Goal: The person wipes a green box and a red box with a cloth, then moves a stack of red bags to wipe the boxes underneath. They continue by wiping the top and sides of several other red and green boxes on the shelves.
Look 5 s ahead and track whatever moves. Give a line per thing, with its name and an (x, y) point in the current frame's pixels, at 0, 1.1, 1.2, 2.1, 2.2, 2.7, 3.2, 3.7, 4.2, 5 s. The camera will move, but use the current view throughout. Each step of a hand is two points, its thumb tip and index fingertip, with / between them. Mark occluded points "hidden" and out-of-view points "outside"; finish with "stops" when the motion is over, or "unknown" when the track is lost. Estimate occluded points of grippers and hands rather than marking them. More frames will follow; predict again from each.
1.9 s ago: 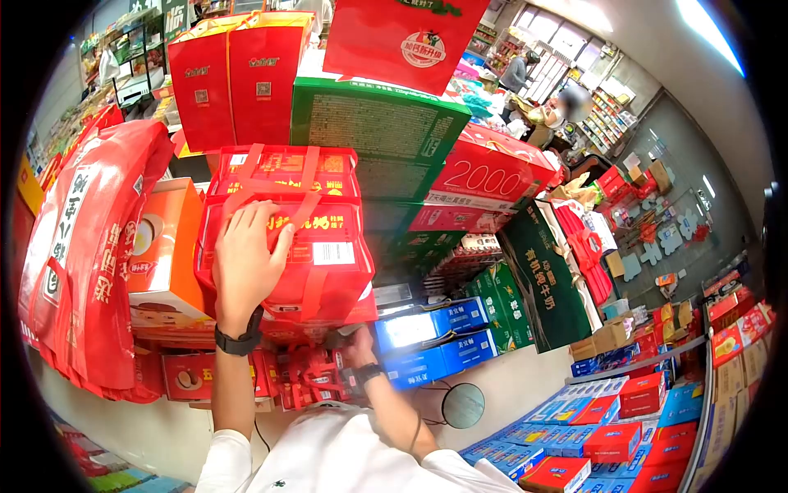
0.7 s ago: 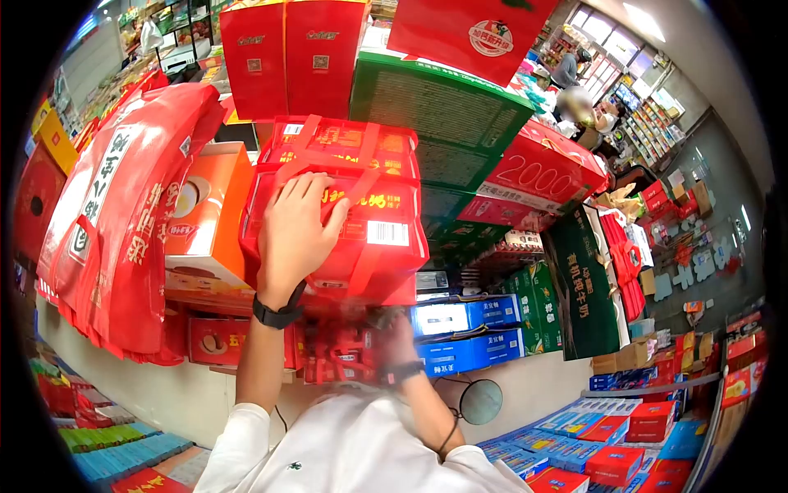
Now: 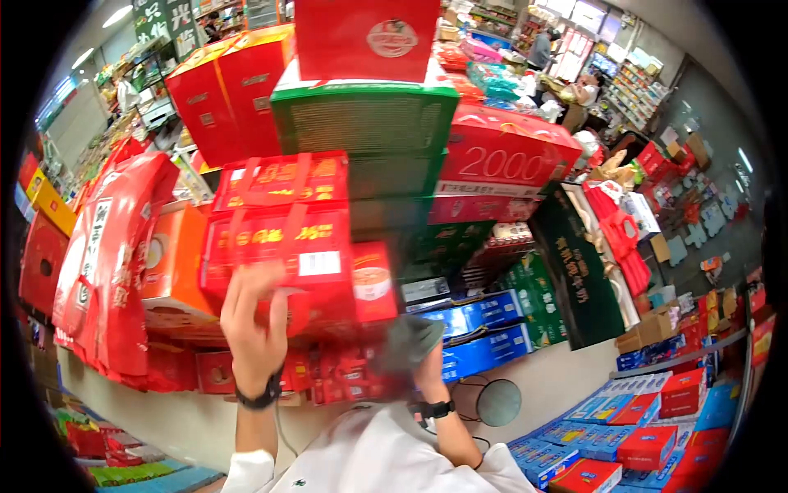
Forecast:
grey-green cloth: (406, 343) (419, 346) (409, 345) (410, 261) (368, 271) (342, 243) (344, 271) (358, 307) (335, 308) (353, 325)
left hand: (278, 292)/(279, 275) (410, 341)/(409, 333) (411, 338)/(408, 329) (242, 234)/(221, 217) (240, 223)/(216, 204) (264, 229)/(229, 204) (263, 226)/(230, 203) (244, 240)/(247, 211) (240, 235)/(232, 207) (242, 240)/(246, 213)
right hand: (431, 329)/(413, 319) (460, 333)/(447, 327) (458, 338)/(449, 334) (384, 306)/(381, 300) (361, 310)/(358, 302) (331, 287)/(326, 273) (321, 298)/(319, 280) (341, 305)/(340, 294) (306, 343)/(307, 320) (333, 340)/(336, 322)

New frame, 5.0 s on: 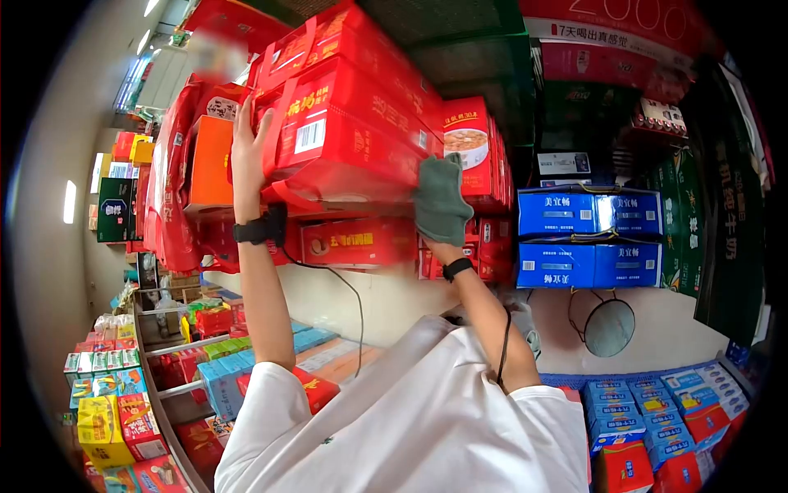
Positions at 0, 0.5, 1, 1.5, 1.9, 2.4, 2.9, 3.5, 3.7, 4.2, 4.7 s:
grey-green cloth: (441, 200) (419, 183) (489, 173) (472, 196) (477, 135) (489, 192) (463, 167) (477, 129) (486, 134) (482, 197) (524, 218)
left hand: (268, 127)/(265, 100) (270, 116)/(248, 100) (273, 113)/(245, 99) (271, 115)/(243, 103) (264, 122)/(239, 110) (259, 120)/(242, 106) (257, 120)/(239, 108) (255, 120)/(241, 107) (255, 119)/(242, 107) (250, 115)/(241, 109) (250, 113)/(243, 106)
right hand: (414, 215)/(422, 195) (380, 201)/(384, 179) (463, 201)/(469, 186) (460, 215)/(451, 193) (453, 149)/(452, 135) (486, 215)/(477, 199) (447, 170)/(442, 155) (461, 138)/(467, 122) (467, 143)/(474, 124) (462, 220)/(465, 197) (501, 206)/(510, 202)

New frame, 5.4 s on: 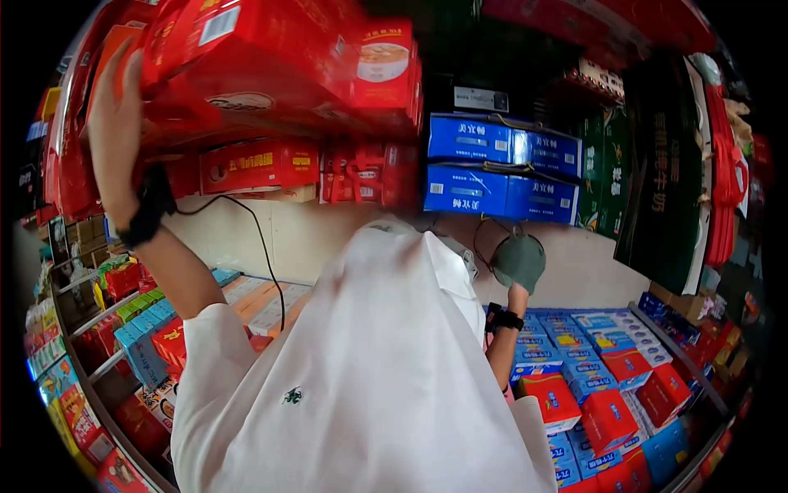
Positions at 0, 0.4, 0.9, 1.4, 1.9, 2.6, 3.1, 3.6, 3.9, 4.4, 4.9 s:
grey-green cloth: (518, 260) (503, 245) (450, 212) (320, 254) (249, 279) (149, 256) (121, 229) (118, 206) (119, 200) (119, 188) (122, 156)
left hand: (137, 57)/(133, 46) (268, 238)/(274, 230) (325, 336)/(333, 340) (327, 333)/(336, 340) (278, 319)/(286, 321) (235, 325)/(240, 327) (177, 288)/(178, 288) (138, 266)/(137, 265) (139, 254)/(141, 254) (131, 241)/(134, 241) (121, 235)/(124, 234)
right hand: (508, 270)/(515, 265) (488, 232)/(493, 221) (434, 213)/(435, 196) (309, 251)/(300, 227) (243, 275)/(237, 266) (150, 263)/(151, 262) (124, 235)/(120, 227) (121, 206)/(117, 201) (122, 207)/(119, 200) (119, 181)/(117, 172) (119, 151)/(119, 141)

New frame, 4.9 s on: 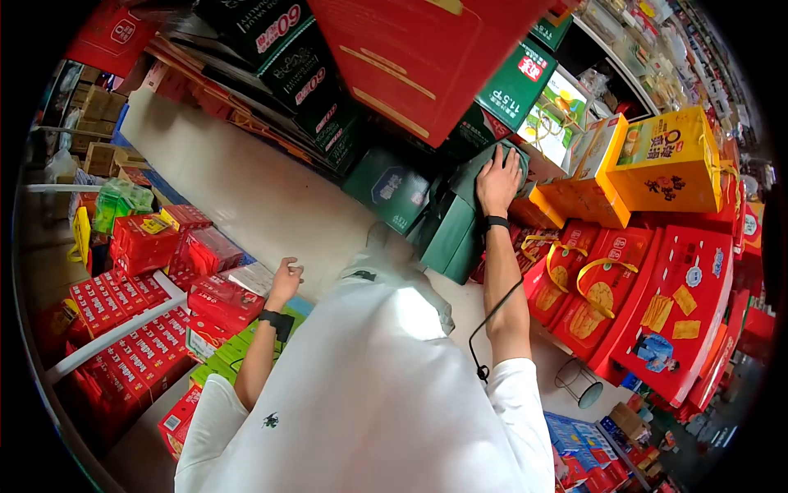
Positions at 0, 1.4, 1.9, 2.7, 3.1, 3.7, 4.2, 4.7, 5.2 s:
grey-green cloth: (483, 173) (439, 267) (446, 256) stops
left hand: (301, 267)/(296, 260) (424, 260)/(417, 246) (431, 258)/(419, 246) (427, 264)/(424, 234) (419, 267)/(421, 240) (438, 267)/(423, 255) (442, 267)/(438, 248) (435, 265)/(412, 256) (439, 261)/(417, 254)
right hand: (491, 161)/(502, 146) (446, 295)/(450, 272) (450, 283)/(455, 255) (454, 284)/(455, 259) (452, 287)/(450, 270) (459, 280)/(479, 269) (451, 277)/(466, 269) (453, 274)/(467, 271) (458, 272)/(472, 272)

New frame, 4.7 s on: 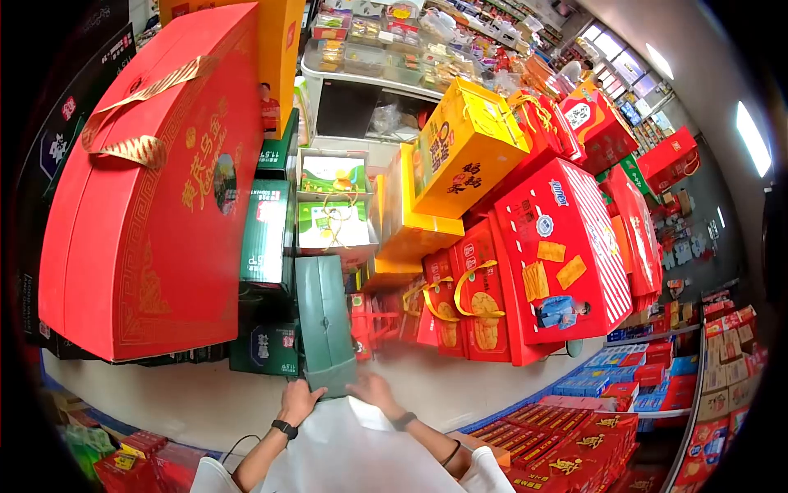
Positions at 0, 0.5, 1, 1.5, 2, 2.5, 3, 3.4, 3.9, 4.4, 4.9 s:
grey-green cloth: (332, 380) (334, 380) (333, 381) (335, 379) (335, 379) (335, 378) (334, 375) (334, 372) (332, 360) (329, 355) (328, 350)
left hand: (326, 391)/(306, 395) (325, 388)/(306, 393) (330, 396)/(311, 400) (331, 389)/(309, 397) (330, 393)/(311, 390) (334, 385)/(312, 386) (330, 378)/(305, 385) (329, 370)/(304, 377) (326, 350)/(299, 363) (324, 344)/(299, 358) (320, 328)/(296, 341)
right hand: (346, 386)/(357, 374) (348, 383)/(361, 373) (348, 391)/(357, 374) (345, 387)/(358, 373) (345, 386)/(358, 371) (342, 383)/(359, 370) (343, 376)/(362, 367) (341, 368)/(363, 363) (339, 351)/(361, 349) (337, 344)/(362, 343) (332, 327)/(354, 337)

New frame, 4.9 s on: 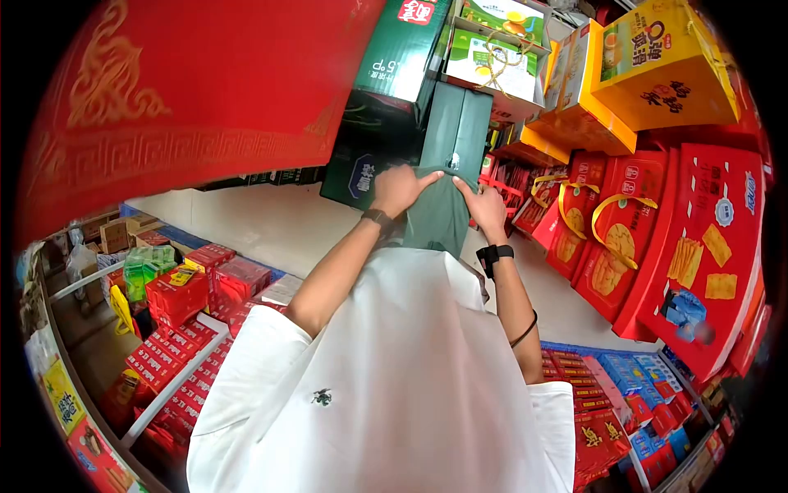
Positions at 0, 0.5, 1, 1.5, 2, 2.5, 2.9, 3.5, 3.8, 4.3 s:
grey-green cloth: (440, 207) (437, 218) (487, 202) (474, 114) (458, 231) (473, 101) (427, 176) (475, 346) (468, 375) (482, 434)
left hand: (441, 178)/(406, 183) (439, 207)/(404, 197) (364, 221)/(363, 242) (337, 230)/(344, 246) (344, 218)/(348, 236) (322, 229)/(329, 243) (325, 232)/(331, 247) (376, 258)/(371, 259) (432, 327)/(430, 306) (477, 437)/(475, 427)
right hand: (455, 182)/(475, 203) (456, 207)/(474, 215) (510, 184)/(515, 188) (466, 148)/(472, 134) (467, 267)/(473, 263) (467, 116)/(479, 109) (425, 222)/(422, 207) (489, 349)/(491, 345) (484, 388)/(486, 385) (489, 434)/(492, 431)

